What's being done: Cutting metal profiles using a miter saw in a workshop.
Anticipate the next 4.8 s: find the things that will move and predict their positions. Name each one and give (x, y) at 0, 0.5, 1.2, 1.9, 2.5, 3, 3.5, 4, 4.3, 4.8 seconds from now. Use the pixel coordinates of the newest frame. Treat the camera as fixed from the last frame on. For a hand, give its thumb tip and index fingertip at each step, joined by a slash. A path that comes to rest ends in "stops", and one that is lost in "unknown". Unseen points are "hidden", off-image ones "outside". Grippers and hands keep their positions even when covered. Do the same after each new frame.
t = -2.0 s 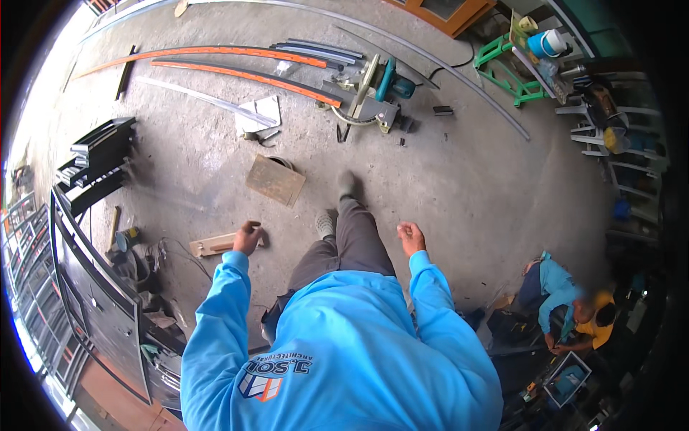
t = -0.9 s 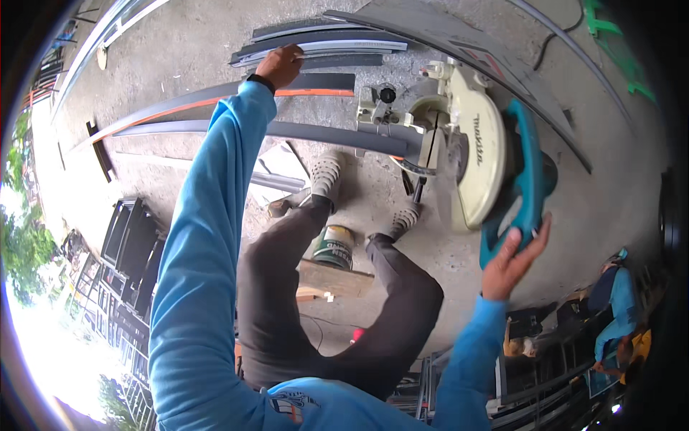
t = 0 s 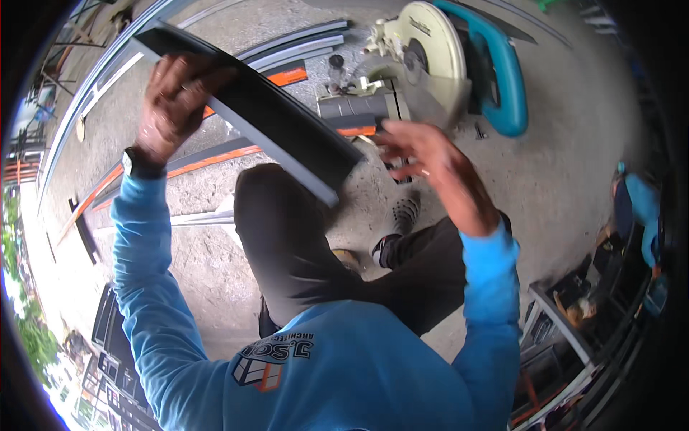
long gray aluminum profile with orange film: (210, 157) (210, 157) (191, 149) (237, 199) (251, 218) (248, 227) (254, 203) (179, 184) (197, 189) (233, 126)
short dark gray aluminum profile with white film: (258, 108) (470, 103) (424, 123) (474, 229) (431, 274) (442, 291) (460, 284) (411, 260) (409, 236) (434, 195)
left hand: (199, 89)/(230, 69) (298, 110)/(289, 80) (242, 179)/(232, 129) (261, 244)/(235, 192) (268, 256)/(248, 212) (259, 259)/(248, 223) (269, 245)/(249, 200) (213, 267)/(214, 188) (244, 213)/(251, 170) (310, 175)/(314, 171)
right hand: (443, 146)/(397, 123) (474, 116)/(460, 89) (411, 149)/(421, 113) (395, 251)/(429, 185) (413, 257)/(417, 225) (419, 258)/(427, 234) (417, 252)/(432, 228) (371, 261)/(391, 115) (386, 201)/(382, 132) (419, 98)/(402, 53)

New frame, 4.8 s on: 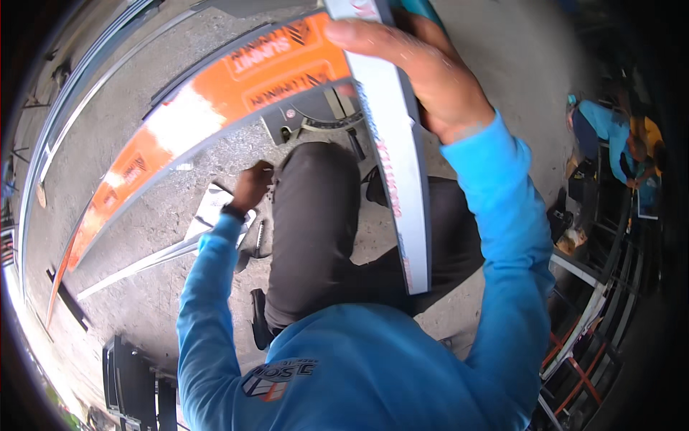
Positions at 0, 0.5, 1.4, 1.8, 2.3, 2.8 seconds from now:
long gray aluminum profile with orange film: (178, 124) (211, 178) (189, 213) (187, 211) (185, 212) (160, 200)
short dark gray aluminum profile with white film: (390, 140) (398, 162) (405, 192) (406, 194) (406, 194) (413, 183)
thin marking pencil: hidden hidden (352, 177) (374, 165) (372, 163) hidden
left hand: (268, 175)/(271, 170) (290, 178)/(291, 163) (347, 201)/(341, 193) (374, 196)/(374, 193) (377, 199)/(370, 193) (260, 217)/(266, 204)
right hand: (348, 40)/(329, 19) (381, 128)/(373, 117) (394, 146)/(379, 131) (392, 144)/(379, 132) (391, 143)/(377, 132) (398, 103)/(382, 101)

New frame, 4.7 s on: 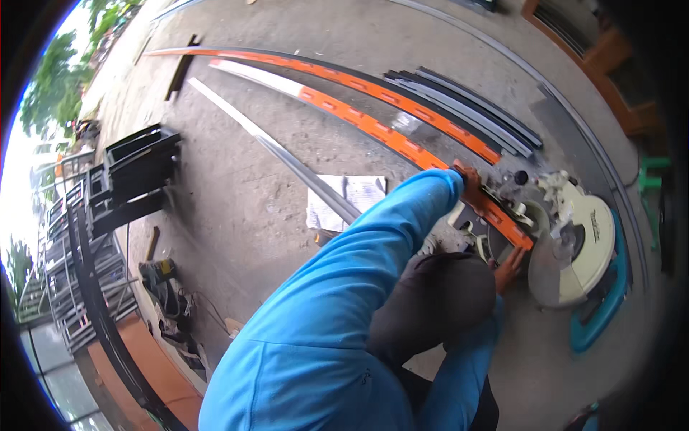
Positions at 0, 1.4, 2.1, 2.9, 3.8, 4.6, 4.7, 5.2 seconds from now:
long gray aluminum profile with orange film: (377, 131) (406, 155) (456, 174) (409, 164) (428, 156) stops
Makita miter saw with teal handle: (571, 250) (571, 250) (571, 250) (571, 250) (571, 250) (571, 250) (599, 266) (577, 271)
left hand: (503, 223)/(492, 199) (344, 178)/(354, 162) (434, 140)/(444, 123) (497, 229)/(488, 203) (508, 219)/(504, 190) stops
right hand: (549, 299)/(578, 284) (522, 207)/(513, 203) (542, 238)/(553, 237) (543, 256)/(553, 257) (546, 264)/(550, 267) unknown

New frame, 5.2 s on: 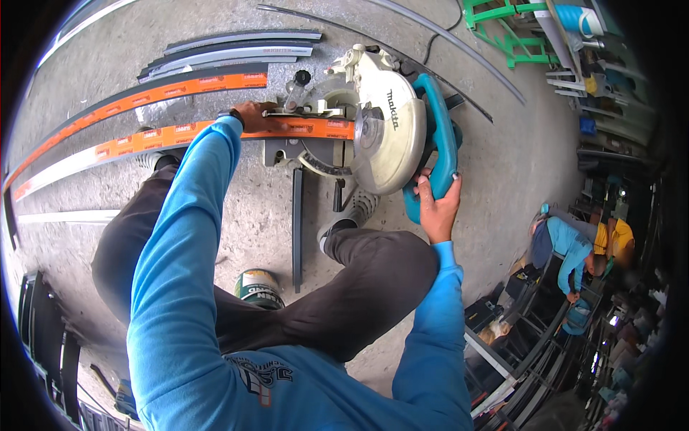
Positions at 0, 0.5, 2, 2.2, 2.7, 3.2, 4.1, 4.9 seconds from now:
right hand: (424, 179)/(437, 174) (419, 184)/(432, 171) (471, 165)/(434, 165) (464, 172)/(429, 170) (457, 178)/(424, 174) stops

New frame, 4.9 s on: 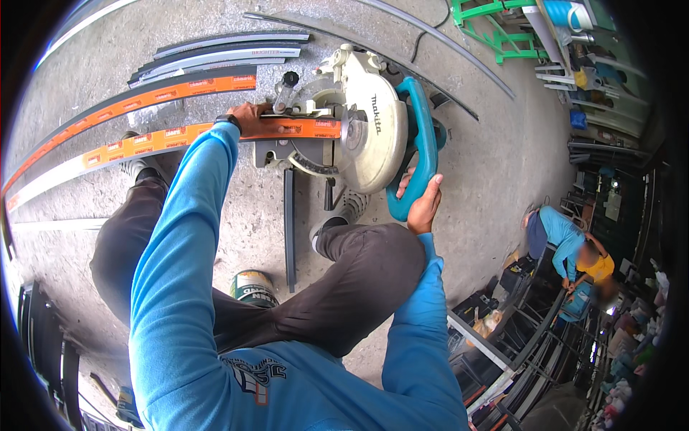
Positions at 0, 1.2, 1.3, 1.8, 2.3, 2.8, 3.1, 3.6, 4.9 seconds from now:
long gray aluminum profile with orange film: hidden (179, 136) (179, 136) (178, 136) (178, 137) (177, 137) (177, 137) (177, 137) (40, 223)
Makita miter saw with teal handle: hidden hidden (372, 131) (372, 131) (371, 131) (375, 130) (371, 131) (390, 115) (387, 107)

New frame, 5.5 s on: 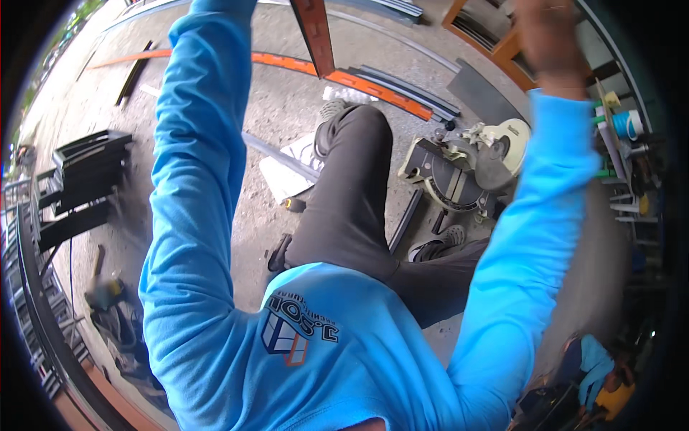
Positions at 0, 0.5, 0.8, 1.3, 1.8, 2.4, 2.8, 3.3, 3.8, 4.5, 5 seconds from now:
long gray aluminum profile with orange film: (311, 22) (523, 36) (482, 23) (439, 67) (428, 51) (340, 54) (318, 84) (324, 113) (345, 124) (357, 129) (346, 121)
white paper sheets: (291, 169) (291, 169) (291, 169) (302, 171) (251, 193) (263, 202) (272, 209) (272, 209) hidden hidden hidden

